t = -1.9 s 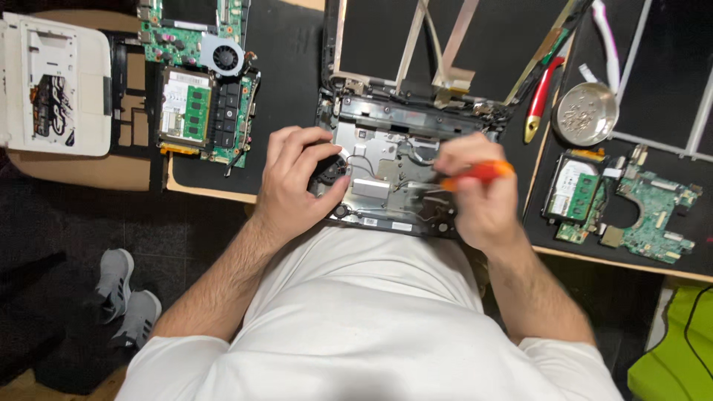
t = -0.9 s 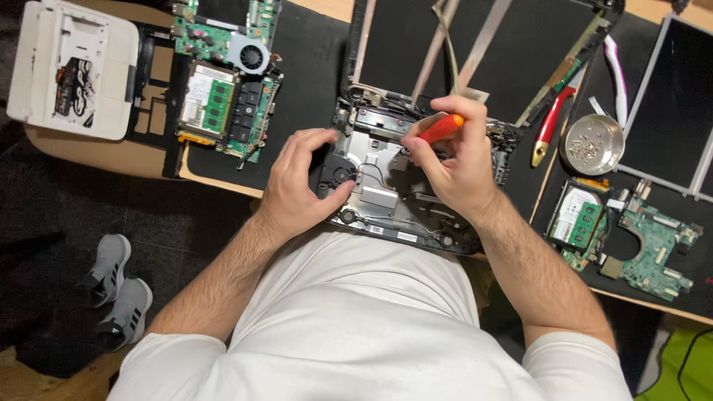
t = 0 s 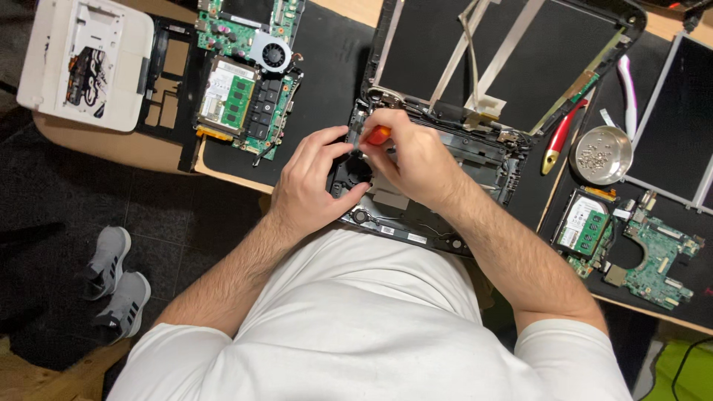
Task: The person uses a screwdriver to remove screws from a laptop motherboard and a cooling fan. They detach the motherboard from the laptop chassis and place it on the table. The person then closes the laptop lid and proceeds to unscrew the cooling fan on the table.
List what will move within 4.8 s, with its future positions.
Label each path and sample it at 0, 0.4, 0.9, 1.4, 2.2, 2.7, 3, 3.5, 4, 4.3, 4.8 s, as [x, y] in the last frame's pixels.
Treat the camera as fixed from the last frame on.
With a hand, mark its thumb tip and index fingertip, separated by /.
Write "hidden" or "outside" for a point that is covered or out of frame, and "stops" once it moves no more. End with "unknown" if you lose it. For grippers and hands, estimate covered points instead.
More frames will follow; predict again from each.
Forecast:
screwdriver with red and orange handle: [375, 137] [365, 149] [370, 147] [370, 146] [371, 150] [373, 150] [372, 148] [372, 149] [373, 144] stops
left hand: [366, 179]/[351, 147] [366, 180]/[351, 149] [366, 181]/[350, 159] stops
right hand: [366, 147]/[371, 126] [362, 148]/[349, 135] [369, 145]/[363, 139] [381, 135]/[353, 137] [373, 149]/[362, 122] [363, 159]/[366, 135] [372, 148]/[364, 123] [373, 147]/[361, 146] [381, 135]/[352, 130] [384, 134]/[353, 133] [379, 143]/[366, 122]

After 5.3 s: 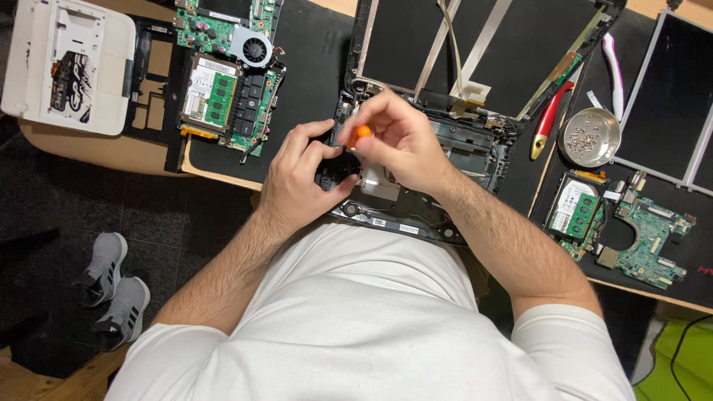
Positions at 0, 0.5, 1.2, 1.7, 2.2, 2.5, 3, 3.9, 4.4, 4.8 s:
screwdriver with red and orange handle: [359, 136] [357, 129] [365, 124] [371, 122] [360, 150] [358, 160] [425, 156] [437, 174] [350, 166] [349, 166]
left hand: [352, 174]/[335, 156] [351, 173]/[334, 157] [353, 174]/[336, 153] [347, 151]/[343, 144] [346, 151]/[344, 153] [345, 150]/[340, 154] [363, 171]/[353, 166] [326, 186]/[338, 147] [332, 181]/[339, 151] [330, 181]/[339, 150]
right hand: [352, 142]/[351, 121] [368, 121]/[339, 114] [367, 123]/[351, 107] [378, 117]/[361, 105] [347, 156]/[343, 143] [350, 160]/[355, 154] [428, 168]/[429, 150] [426, 181]/[415, 162] [341, 174]/[340, 162] [339, 174]/[342, 162]

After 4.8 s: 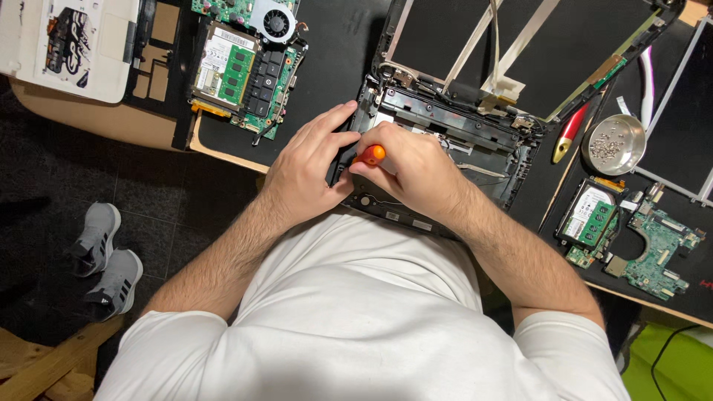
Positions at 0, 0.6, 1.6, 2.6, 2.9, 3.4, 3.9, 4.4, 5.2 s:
screwdriver with red and orange handle: [370, 156] [370, 159] [358, 175] [355, 169] [355, 170] [351, 170] [360, 170] [351, 170] [351, 166]
left hand: [347, 169]/[360, 138] [347, 169]/[360, 138] [363, 176]/[360, 137] [356, 171]/[358, 137] [352, 175]/[357, 138] [351, 174]/[359, 131] stops
right hand: [359, 164]/[364, 151] [356, 165]/[362, 156] [346, 187]/[349, 172] [353, 163]/[334, 164] [351, 169]/[335, 166] [354, 165]/[327, 158] [342, 188]/[342, 162] [352, 168]/[334, 171] [346, 179]/[337, 165]

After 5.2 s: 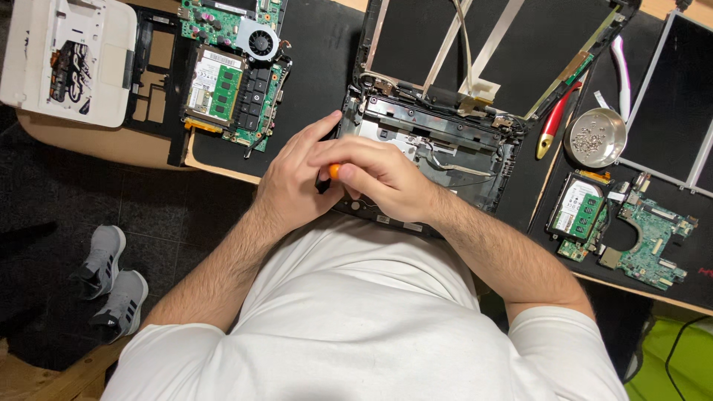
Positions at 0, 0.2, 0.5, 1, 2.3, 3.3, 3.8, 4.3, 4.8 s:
screwdriver with red and orange handle: [335, 172] [337, 173] [341, 175] [334, 171] [337, 159] [352, 151] [345, 150] [341, 157] [341, 159]
left hand: [338, 178]/[343, 141] [341, 182]/[343, 145] [338, 180]/[345, 143] [343, 179]/[345, 142] [338, 176]/[341, 146] [338, 172]/[336, 169] [337, 177]/[336, 157] [339, 175]/[342, 144] [339, 175]/[342, 148]
right hand: [330, 184]/[322, 171] [330, 176]/[322, 171] [329, 187]/[326, 169] [333, 168]/[313, 171] [346, 153]/[323, 153] [350, 144]/[334, 133] [346, 147]/[331, 135] [348, 150]/[324, 141] [351, 150]/[326, 148]

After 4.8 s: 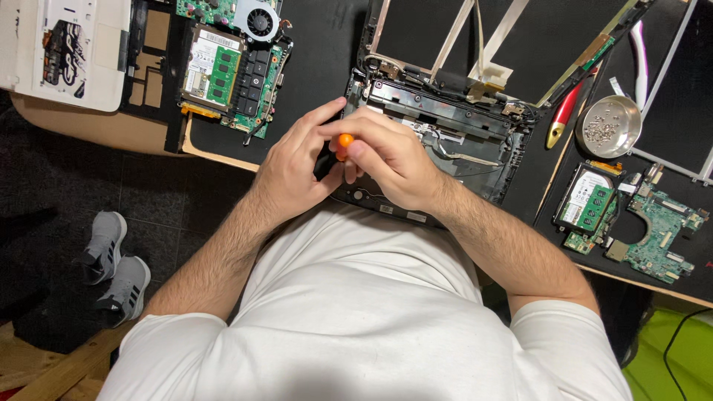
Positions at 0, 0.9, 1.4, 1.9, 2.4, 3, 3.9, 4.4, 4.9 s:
screwdriver with red and orange handle: [344, 147] [346, 154] [342, 149] [350, 145] [375, 143] [413, 214] [601, 125] [454, 115] [440, 122]
left hand: [342, 163]/[345, 135] [340, 165]/[333, 157] [341, 163]/[341, 144] [340, 158]/[336, 156] [345, 157]/[341, 159] [385, 192]/[385, 193] [376, 169]/[371, 136] [405, 173]/[407, 144] [404, 171]/[404, 147]
right hand: [354, 137]/[328, 135] [334, 163]/[335, 144] [353, 140]/[323, 134] [364, 135]/[334, 135] [373, 141]/[364, 126] [397, 213]/[396, 190] [576, 120]/[566, 120] [426, 118]/[435, 97] [420, 122]/[436, 112]

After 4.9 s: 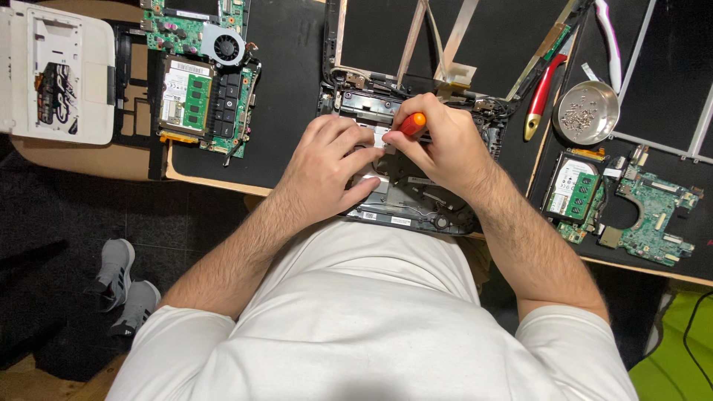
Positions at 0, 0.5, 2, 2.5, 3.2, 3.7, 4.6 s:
screwdriver with red and orange handle: [409, 127] [398, 141] [399, 132] [399, 138] [401, 136] [398, 135] [406, 124]
right hand: [390, 128]/[403, 118] [382, 144]/[390, 129] [406, 129]/[396, 103] [395, 138]/[399, 124] [394, 138]/[402, 120] [401, 127]/[390, 128] [423, 108]/[401, 101]

